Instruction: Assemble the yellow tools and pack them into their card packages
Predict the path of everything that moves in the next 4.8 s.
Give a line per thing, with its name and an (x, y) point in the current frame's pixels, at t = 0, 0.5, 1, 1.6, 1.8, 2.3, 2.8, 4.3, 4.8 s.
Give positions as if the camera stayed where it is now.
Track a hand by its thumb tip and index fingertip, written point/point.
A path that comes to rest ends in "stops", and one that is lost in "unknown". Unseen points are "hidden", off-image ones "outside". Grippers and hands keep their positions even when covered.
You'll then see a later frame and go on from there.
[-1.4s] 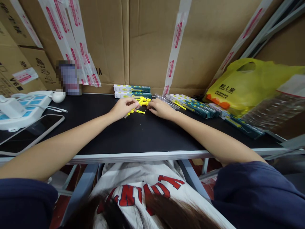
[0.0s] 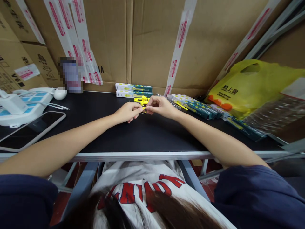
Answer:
left hand: (142, 110)/(142, 115) (143, 114)/(142, 116) (143, 116)/(143, 119) (142, 115)/(141, 118) (141, 114)/(139, 118) (140, 112)/(141, 117) (142, 113)/(142, 117) (139, 115)/(139, 118) (139, 116)/(139, 118)
right hand: (144, 111)/(148, 108) (143, 114)/(149, 112) (143, 113)/(149, 117) (142, 112)/(149, 115) stops

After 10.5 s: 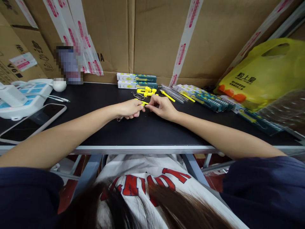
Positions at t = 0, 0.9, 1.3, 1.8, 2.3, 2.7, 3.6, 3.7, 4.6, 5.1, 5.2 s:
yellow plunger rod with metal hook: (134, 109) (136, 112) (136, 110) (137, 106) (138, 103) (138, 104) (135, 101) (135, 102) (138, 85) (133, 91) (134, 93)
left hand: (142, 107)/(143, 112) (144, 108)/(147, 112) (147, 104)/(148, 101) (151, 93)/(146, 99) (154, 97)/(145, 103) (149, 111)/(145, 103) (143, 102)/(138, 102) (143, 102)/(139, 103) (141, 80)/(139, 85) (133, 74)/(137, 74) (138, 77)/(141, 76)
right hand: (143, 108)/(152, 108) (143, 108)/(152, 105) (143, 100)/(152, 101) (146, 99)/(153, 101) (146, 103)/(149, 100) (147, 94)/(148, 101) (150, 93)/(157, 97) (149, 97)/(152, 97) (149, 87)/(149, 100) (144, 100)/(141, 105) (143, 101)/(141, 105)

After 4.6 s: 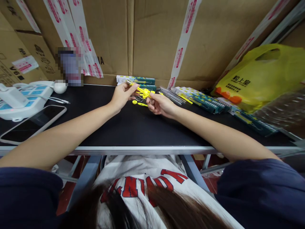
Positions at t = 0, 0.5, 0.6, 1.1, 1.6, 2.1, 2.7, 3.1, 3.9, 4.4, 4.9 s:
yellow plunger rod with metal hook: (136, 88) (132, 93) (132, 95) (132, 102) (131, 103) (127, 94) (134, 100) (135, 102) (134, 105) stops
small yellow plastic clip: (142, 104) (142, 104) (142, 104) (142, 104) (142, 104) (142, 104) (150, 97) (151, 99) (147, 102) (148, 102) (149, 104)
left hand: (139, 83)/(137, 87) (132, 77)/(136, 77) (136, 80)/(139, 78) (140, 92)/(142, 84) (138, 97)/(141, 94) (134, 88)/(138, 88) (143, 98)/(141, 102) (145, 100)/(142, 103) (143, 102)/(142, 104) stops
right hand: (147, 89)/(148, 102) (143, 102)/(140, 107) (141, 103)/(140, 107) (161, 84)/(160, 87) (159, 96)/(157, 96) (151, 102)/(149, 102) (148, 103)/(152, 99) (148, 94)/(148, 100) (144, 96)/(148, 103) stops

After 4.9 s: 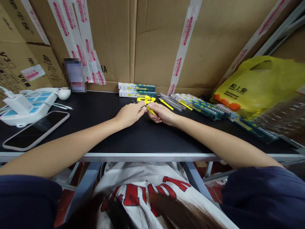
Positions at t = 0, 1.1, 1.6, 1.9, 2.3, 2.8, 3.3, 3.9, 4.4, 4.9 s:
yellow plunger rod with metal hook: (136, 111) (136, 111) (135, 111) (136, 112) (134, 119) (135, 119) (135, 119) (135, 119) (136, 119) (138, 114)
small yellow plastic clip: (151, 111) (152, 113) (150, 111) (149, 107) (154, 106) (147, 102) (147, 101) (151, 103) (154, 105) (153, 100)
clear plastic tube: hidden hidden hidden hidden hidden hidden (171, 99) (175, 83) (165, 87) (166, 87)
left hand: (145, 109)/(143, 110) (145, 109)/(143, 110) (145, 104)/(143, 110) (146, 106)/(143, 113) (146, 108)/(144, 115) (145, 106)/(149, 110) (146, 106)/(150, 108) (147, 109)/(152, 111) (150, 110)/(153, 113) (144, 108)/(144, 102)
right hand: (146, 104)/(148, 110) (145, 105)/(149, 109) (145, 106)/(149, 109) (146, 109)/(151, 110) (150, 108)/(154, 108) (168, 95)/(165, 95) (171, 106)/(174, 103) (168, 87)/(169, 92) (159, 90)/(160, 95) (151, 94)/(157, 96)

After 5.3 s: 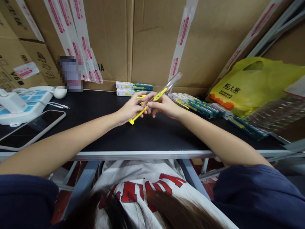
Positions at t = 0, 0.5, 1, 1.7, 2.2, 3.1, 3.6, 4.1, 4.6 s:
yellow plunger rod with metal hook: (140, 114) (147, 110) (156, 98) (155, 96) (158, 96) (157, 94) (157, 96) (158, 99) (152, 103)
small yellow plastic clip: (161, 94) (165, 86) (177, 76) (177, 77) (181, 77) (185, 73) (181, 75) (179, 85) (179, 89)
clear plastic tube: (168, 87) (170, 77) (180, 71) (180, 74) (174, 82) (169, 85) (167, 87) (167, 93) (164, 97)
left hand: (146, 111)/(148, 93) (152, 104)/(150, 102) (154, 106)/(153, 112) (147, 108)/(144, 108) (145, 107)/(142, 110) (143, 105)/(141, 110) (147, 107)/(143, 109) (148, 108)/(145, 111) (150, 108)/(143, 110)
right hand: (146, 105)/(145, 101) (153, 92)/(151, 98) (164, 74)/(161, 85) (162, 74)/(161, 87) (151, 90)/(159, 94) (147, 97)/(155, 97) (147, 97)/(153, 102) (146, 97)/(153, 106) (145, 98)/(149, 110)

